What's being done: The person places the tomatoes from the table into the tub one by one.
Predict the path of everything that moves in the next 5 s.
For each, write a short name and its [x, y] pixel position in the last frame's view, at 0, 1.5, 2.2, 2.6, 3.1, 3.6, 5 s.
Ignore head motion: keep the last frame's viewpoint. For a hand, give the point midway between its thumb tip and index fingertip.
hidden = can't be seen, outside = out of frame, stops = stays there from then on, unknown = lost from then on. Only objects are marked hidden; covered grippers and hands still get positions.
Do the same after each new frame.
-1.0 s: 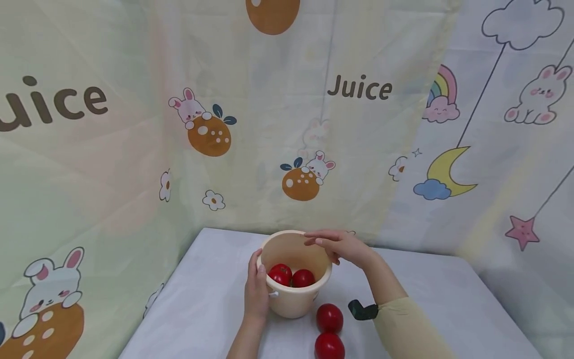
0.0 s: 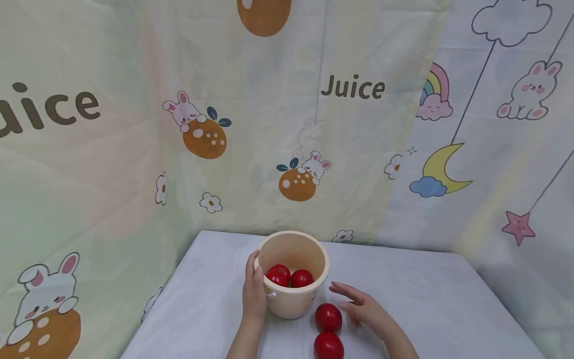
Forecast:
red tomato: [328, 317] [328, 316] [332, 307] [334, 296] [341, 277] [343, 253] [314, 249]
right hand: [338, 295] [335, 314] [338, 304] [341, 292] [350, 273] [352, 250] [318, 243]

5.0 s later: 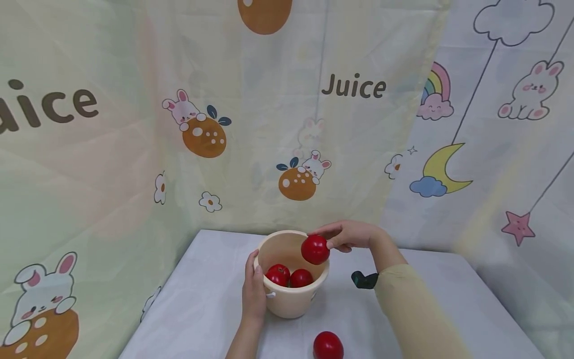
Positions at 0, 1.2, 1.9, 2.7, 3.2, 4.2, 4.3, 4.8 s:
red tomato: [315, 249] [283, 259] [304, 277] stops
right hand: [319, 243] [285, 252] [282, 255] [314, 249] [344, 272] [335, 329] [335, 331] [334, 337]

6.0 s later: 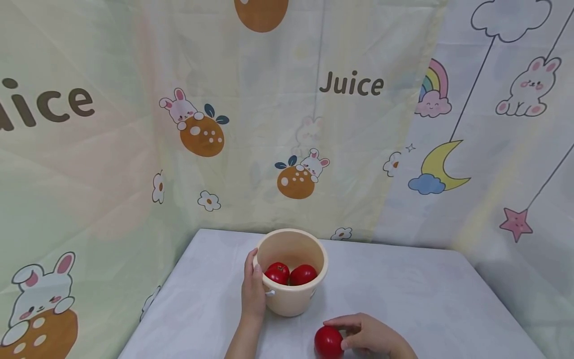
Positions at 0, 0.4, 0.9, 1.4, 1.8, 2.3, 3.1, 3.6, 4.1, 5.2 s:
red tomato: [328, 341] [334, 329] [340, 301] [340, 270] [332, 256] [318, 253] [290, 251] [284, 260] [286, 270] [286, 270]
right hand: [335, 335] [340, 322] [347, 294] [346, 265] [337, 251] [320, 246] [291, 243] [285, 253] [290, 248] unknown

